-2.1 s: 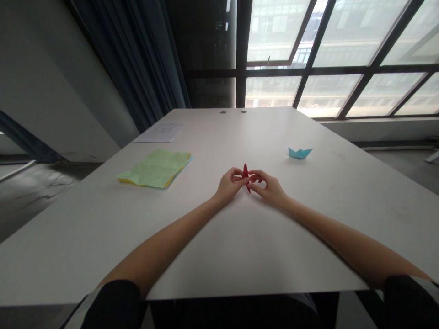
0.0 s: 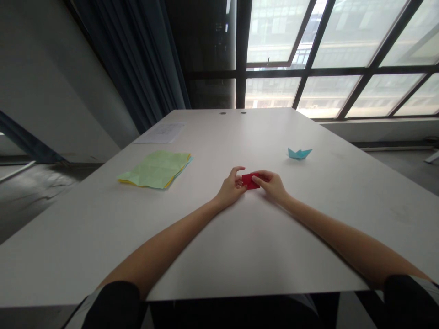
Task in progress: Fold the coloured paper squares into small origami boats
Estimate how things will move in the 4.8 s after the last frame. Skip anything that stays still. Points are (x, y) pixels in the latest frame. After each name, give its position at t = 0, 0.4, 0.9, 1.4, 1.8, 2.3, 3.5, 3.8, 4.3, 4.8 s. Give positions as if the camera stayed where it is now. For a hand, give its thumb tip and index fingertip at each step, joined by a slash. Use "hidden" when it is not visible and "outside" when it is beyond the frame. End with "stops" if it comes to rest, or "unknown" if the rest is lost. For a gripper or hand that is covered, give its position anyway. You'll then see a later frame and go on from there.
right hand: (253, 178)/(251, 175) (257, 173)/(257, 175) (258, 173)/(255, 171) (252, 183)/(249, 179) (254, 179)/(251, 178) (254, 180)/(250, 180) (264, 180)/(255, 176) (258, 181)/(253, 175) (256, 184)/(249, 179) (255, 188)/(249, 183)

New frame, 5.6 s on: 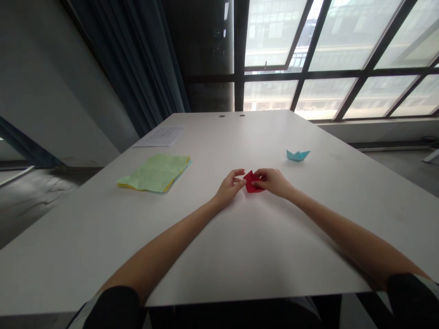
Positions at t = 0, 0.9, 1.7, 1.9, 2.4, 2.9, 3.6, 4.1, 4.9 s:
red origami paper boat: (252, 183) (250, 177) (249, 179) (251, 180) (250, 181) (245, 180) (243, 180) (241, 181) (247, 184)
left hand: (246, 180)/(245, 172) (244, 179)/(247, 171) (244, 182)/(246, 172) (248, 186)/(247, 173) (250, 187)/(249, 176) (249, 186)/(248, 175) (245, 181)/(245, 174) (248, 184)/(245, 176) (252, 185)/(250, 185)
right hand: (254, 183)/(253, 181) (256, 168)/(253, 173) (250, 180)/(249, 180) (251, 181)/(248, 179) (250, 183)/(247, 182) (248, 186)/(244, 183) (249, 182)/(246, 177) (251, 176)/(250, 173) (251, 175)/(250, 176)

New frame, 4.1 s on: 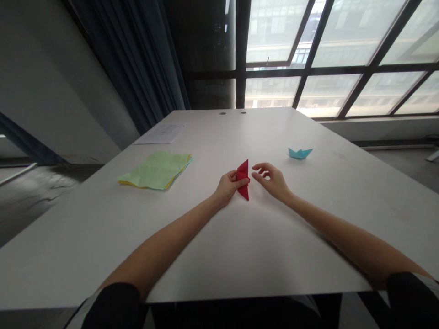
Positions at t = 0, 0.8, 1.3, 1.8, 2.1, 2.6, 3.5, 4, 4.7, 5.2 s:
red origami paper boat: (243, 179) (249, 181) (251, 181) (250, 182) (249, 185) (246, 191) (243, 177) (244, 179) (248, 182) (246, 184)
left hand: (250, 182)/(246, 174) (254, 183)/(251, 183) (253, 181)/(252, 183) (248, 177)/(249, 182) (251, 179)/(248, 184) (251, 179)/(249, 183) (240, 167)/(238, 169) (236, 167)/(234, 169) (241, 182)/(241, 181) (241, 182)/(241, 182)
right hand: (252, 174)/(251, 171) (253, 173)/(251, 174) (255, 170)/(255, 175) (257, 169)/(258, 175) (255, 172)/(256, 178) (252, 173)/(252, 180) (251, 190)/(252, 191) (261, 180)/(259, 181) (252, 183)/(247, 179) (254, 184)/(250, 184)

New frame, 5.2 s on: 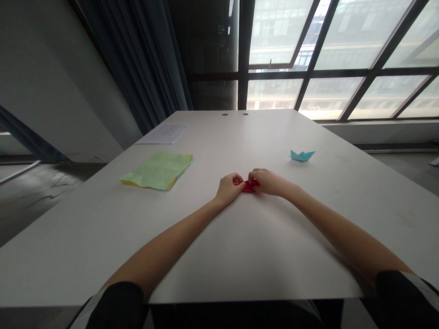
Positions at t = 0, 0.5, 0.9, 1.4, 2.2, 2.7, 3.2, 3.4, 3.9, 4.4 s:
red origami paper boat: (248, 186) (249, 187) (248, 188) (249, 187) (251, 187) (258, 186) (255, 187) stops
left hand: (243, 184)/(244, 184) (243, 183)/(243, 183) (245, 181)/(244, 183) (245, 187)/(246, 184) (247, 184)/(245, 182) (237, 173)/(238, 172) (236, 181)/(230, 170) stops
right hand: (256, 186)/(252, 186) (256, 186)/(254, 189) (255, 189)/(255, 192) (254, 188)/(253, 190) (257, 186)/(253, 187) (267, 173)/(262, 169) (261, 187)/(255, 185) (260, 188)/(256, 190) (259, 191)/(254, 187) (255, 184)/(249, 179)

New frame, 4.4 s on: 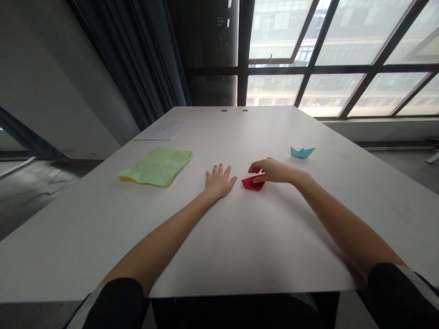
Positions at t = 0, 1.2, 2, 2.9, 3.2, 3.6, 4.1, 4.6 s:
red origami paper boat: (253, 184) (258, 178) (303, 162) (311, 162) stops
right hand: (255, 180)/(249, 175) (264, 174)/(261, 176) (307, 161)/(305, 159) (261, 187)/(256, 170) (260, 187)/(256, 170) (260, 187)/(256, 171) (310, 149)/(307, 149) (316, 165)/(315, 158)

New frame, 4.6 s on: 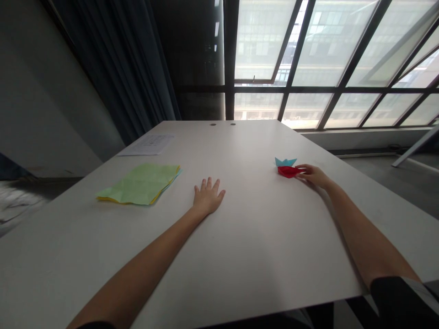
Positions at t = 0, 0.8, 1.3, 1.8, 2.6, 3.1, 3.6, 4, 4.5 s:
light green paper square: (142, 184) (142, 184) (142, 184) (142, 184) (132, 187) (127, 186) (140, 179) (151, 172) (225, 186)
right hand: (296, 176)/(295, 168) (298, 172)/(297, 165) (298, 157)/(298, 155) (249, 198)/(245, 182) unknown

